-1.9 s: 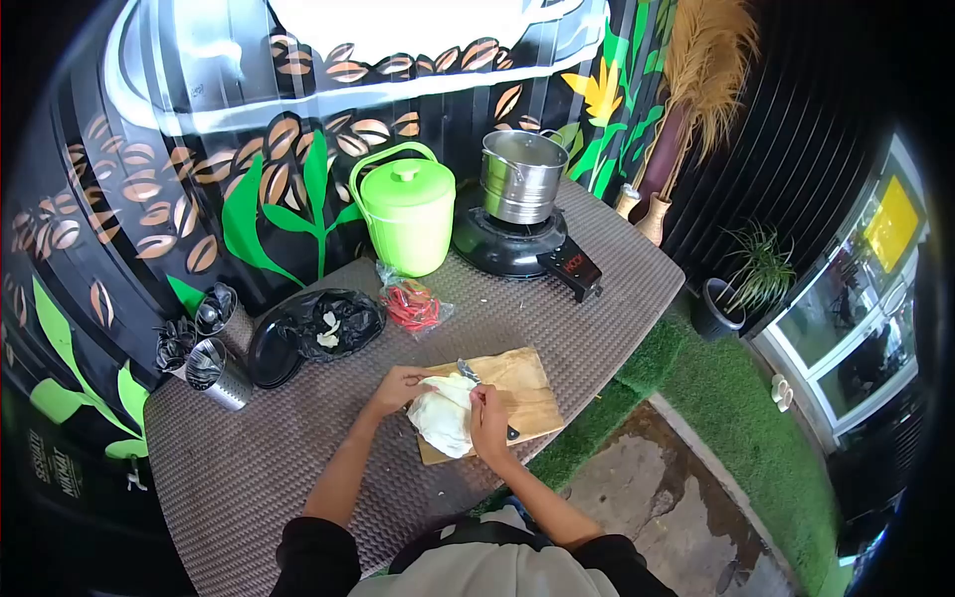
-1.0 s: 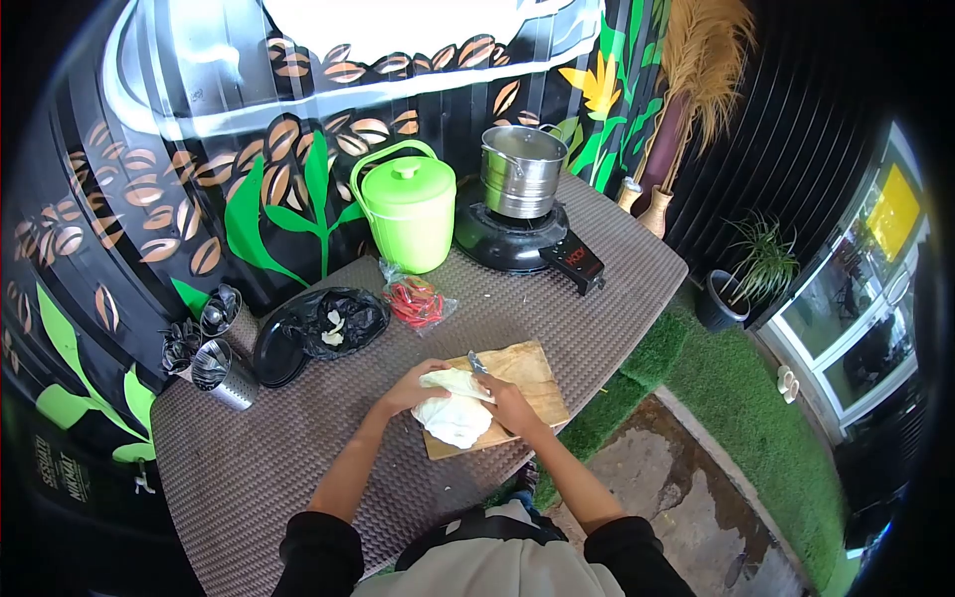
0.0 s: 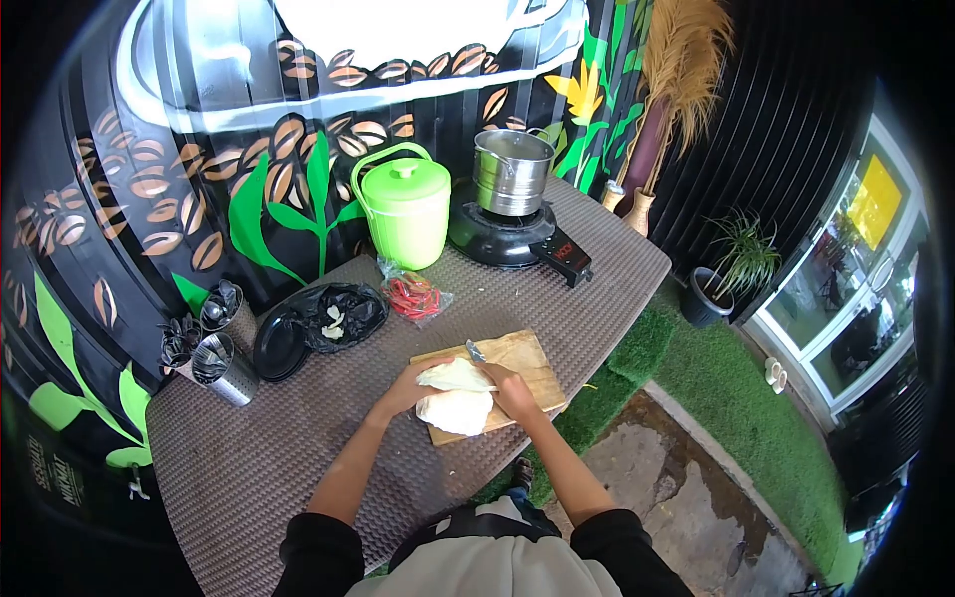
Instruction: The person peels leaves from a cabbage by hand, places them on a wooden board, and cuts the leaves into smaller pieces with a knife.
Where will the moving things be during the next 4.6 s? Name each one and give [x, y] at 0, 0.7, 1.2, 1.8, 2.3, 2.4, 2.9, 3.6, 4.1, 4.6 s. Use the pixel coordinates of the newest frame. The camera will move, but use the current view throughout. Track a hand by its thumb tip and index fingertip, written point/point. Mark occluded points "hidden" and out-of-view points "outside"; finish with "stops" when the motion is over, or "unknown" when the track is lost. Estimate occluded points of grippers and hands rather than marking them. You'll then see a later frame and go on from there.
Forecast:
large cabbage leaf: [455, 376] [452, 376] [453, 373] [457, 365] [459, 364] [459, 367] [445, 365] [435, 376] [449, 376] [446, 375]
left hand: [447, 396]/[456, 364] [438, 396]/[444, 361] [434, 373]/[442, 358] [433, 369]/[444, 352] [436, 359]/[438, 350] [429, 358]/[431, 350] [408, 353]/[410, 362] [444, 383]/[433, 356] [461, 391]/[450, 362] [460, 396]/[446, 354]
right hand: [493, 387]/[481, 365] [476, 376]/[471, 357] [480, 375]/[474, 358] [491, 369]/[483, 349] [487, 377]/[480, 353] [487, 381]/[482, 356] [479, 383]/[474, 359] [476, 376]/[472, 357] [493, 377]/[484, 355] [487, 377]/[474, 354]

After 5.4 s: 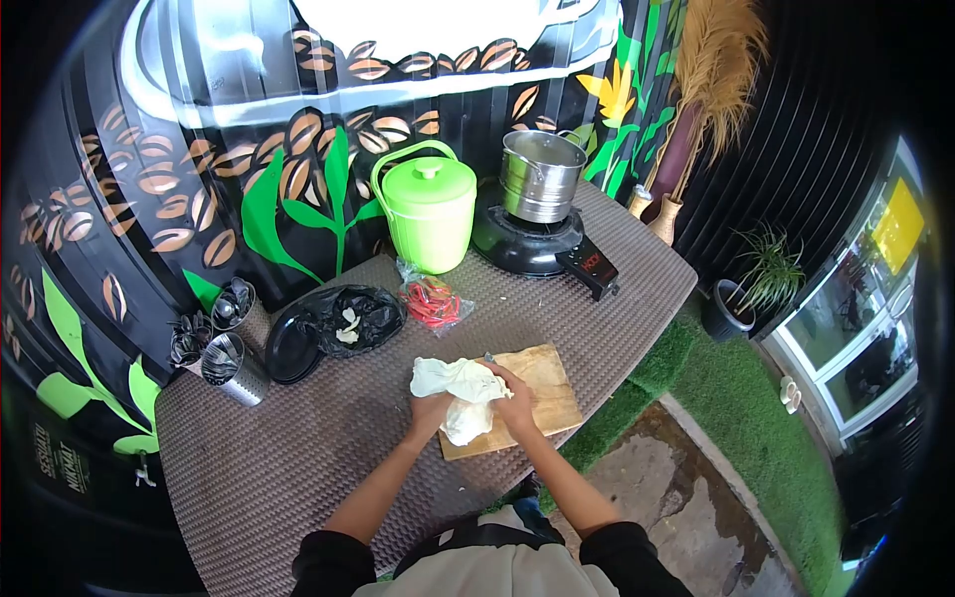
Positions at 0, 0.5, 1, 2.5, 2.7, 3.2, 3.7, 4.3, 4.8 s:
pale cabbage head: [467, 419] [471, 423] [476, 420] [492, 404] [490, 407] [488, 413] [471, 431] [471, 425] [469, 433]
large cabbage leaf: [458, 379] [480, 387] [498, 401] [488, 394] [486, 398] [482, 404] [464, 421] [465, 415] [465, 423]
left hand: [460, 385]/[451, 371] [454, 385]/[452, 362] [461, 389]/[462, 378] [441, 362]/[453, 371] [437, 362]/[444, 367] [444, 384]/[439, 373] [441, 406]/[442, 392] [435, 395]/[447, 391] [437, 404]/[440, 388]
right hand: [478, 393]/[480, 366] [494, 379]/[493, 367] [506, 380]/[497, 371] [499, 383]/[494, 366] [490, 390]/[486, 370] [488, 398]/[489, 379] [465, 433]/[467, 412] [467, 408]/[479, 385] [462, 415]/[473, 409]

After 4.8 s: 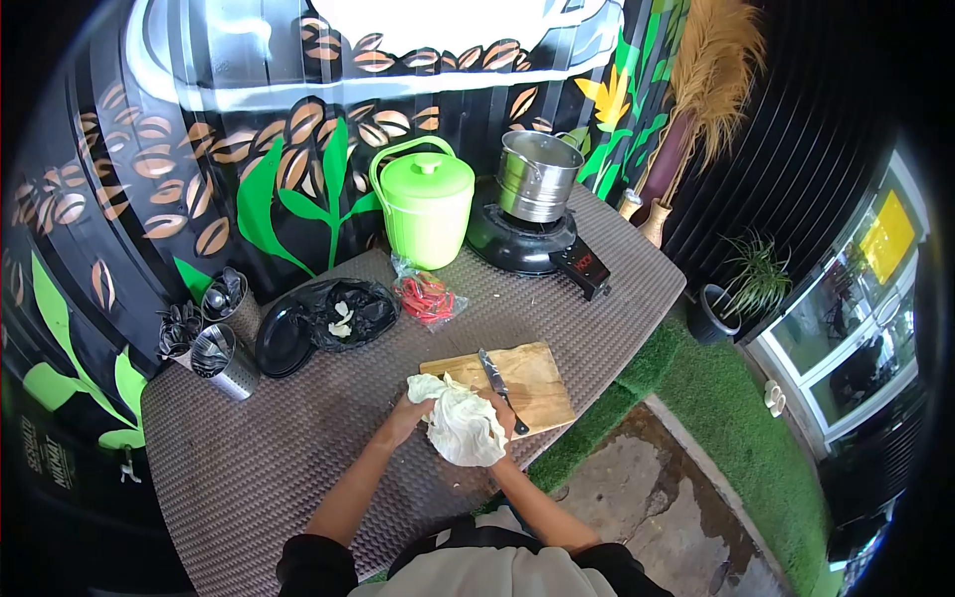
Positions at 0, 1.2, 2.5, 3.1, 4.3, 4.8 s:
pale cabbage head: [466, 428] [468, 429] [480, 416] [480, 414] [469, 409] [466, 418]
large cabbage leaf: [461, 418] [463, 420] [476, 405] [477, 403] [469, 391] [451, 371]
right hand: [460, 410]/[469, 404] [458, 411]/[467, 405] [476, 386]/[484, 382] [478, 385]/[488, 383] [474, 371]/[482, 375] [480, 378]/[488, 376]

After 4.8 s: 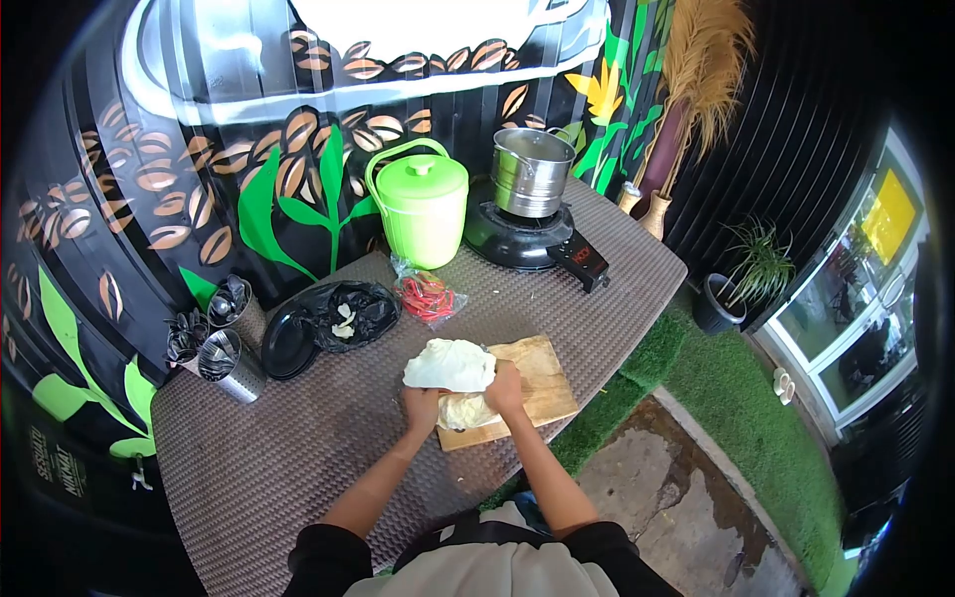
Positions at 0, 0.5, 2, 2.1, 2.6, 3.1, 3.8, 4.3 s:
pale cabbage head: [467, 412] [468, 403] [395, 358] [384, 358] stops
large cabbage leaf: [451, 366] [463, 349] [494, 351] [486, 359] [475, 352] [413, 321] [448, 376] [437, 352]
small cabbage stem piece: hidden hidden [446, 383] [446, 383] [446, 383] [446, 383] [479, 382] [488, 390]
left hand: [436, 378]/[437, 368] [470, 418]/[455, 391] [381, 348]/[380, 359] [370, 347]/[373, 357] [423, 358]/[389, 329] [412, 351]/[411, 346] [421, 372]/[414, 365] [418, 378]/[416, 374]
right hand: [480, 372]/[487, 370] [476, 357]/[478, 361] [508, 364]/[500, 364] [499, 370]/[493, 370] [495, 364]/[486, 367] [453, 376]/[456, 378] [480, 384]/[485, 382] [485, 424]/[488, 418]

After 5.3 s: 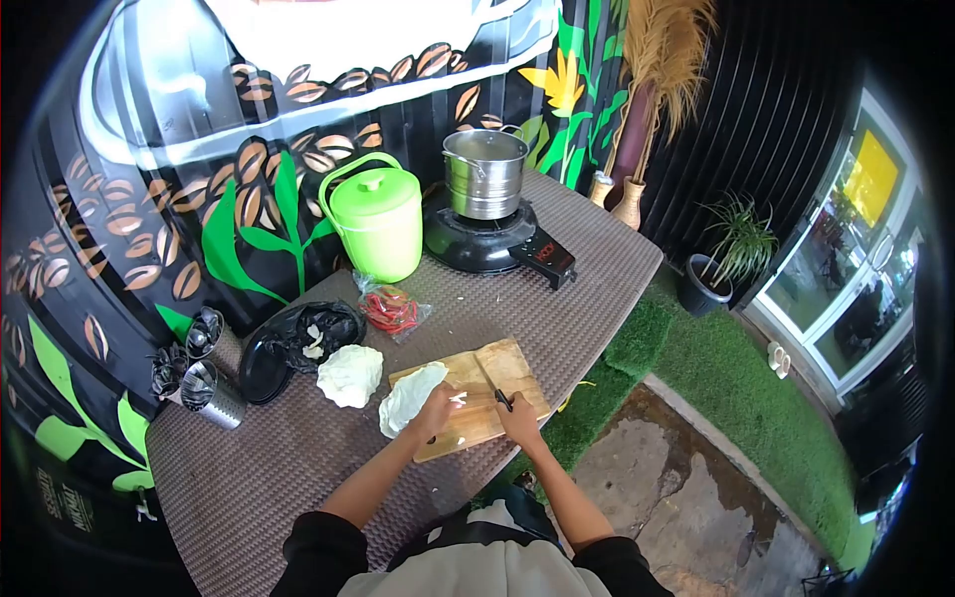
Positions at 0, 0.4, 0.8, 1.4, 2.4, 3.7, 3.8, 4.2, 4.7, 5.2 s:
small cabbage stem piece: [458, 397] [469, 392] stops
left hand: [462, 408]/[464, 394] [474, 398]/[474, 386] stops
right hand: [499, 403]/[509, 404] [503, 418]/[512, 419] [507, 417]/[515, 417] [500, 420]/[508, 421] [495, 428]/[504, 429] [485, 419]/[497, 423] [484, 422]/[496, 423] [485, 414]/[496, 418] [484, 412]/[493, 416] [486, 408]/[497, 409]

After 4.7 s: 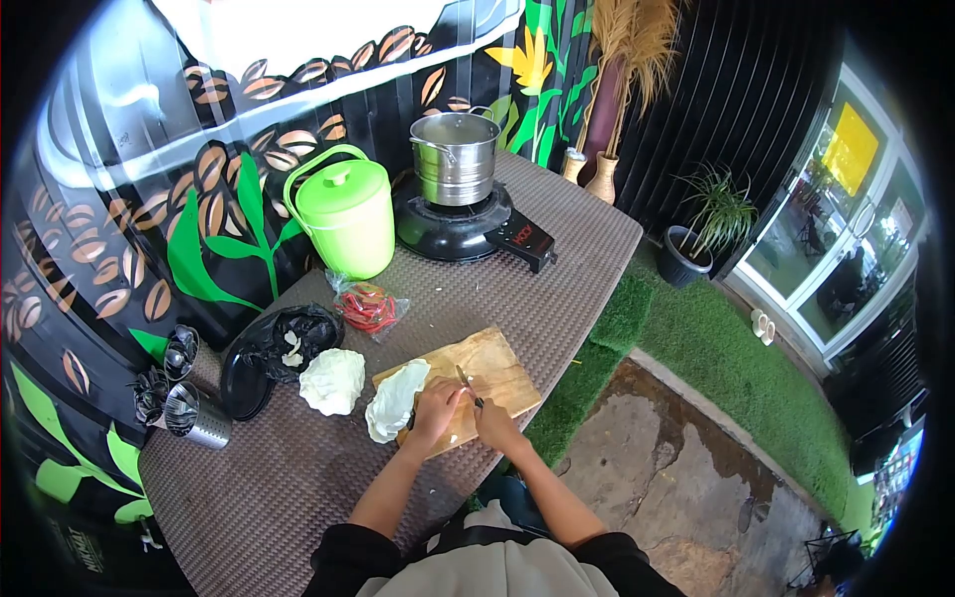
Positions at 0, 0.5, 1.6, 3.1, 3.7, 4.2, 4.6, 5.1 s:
left hand: [461, 391]/[463, 387] [460, 390]/[461, 387] [455, 390]/[453, 388] [453, 393]/[452, 387] [452, 392]/[452, 388] [451, 390]/[443, 381] stops

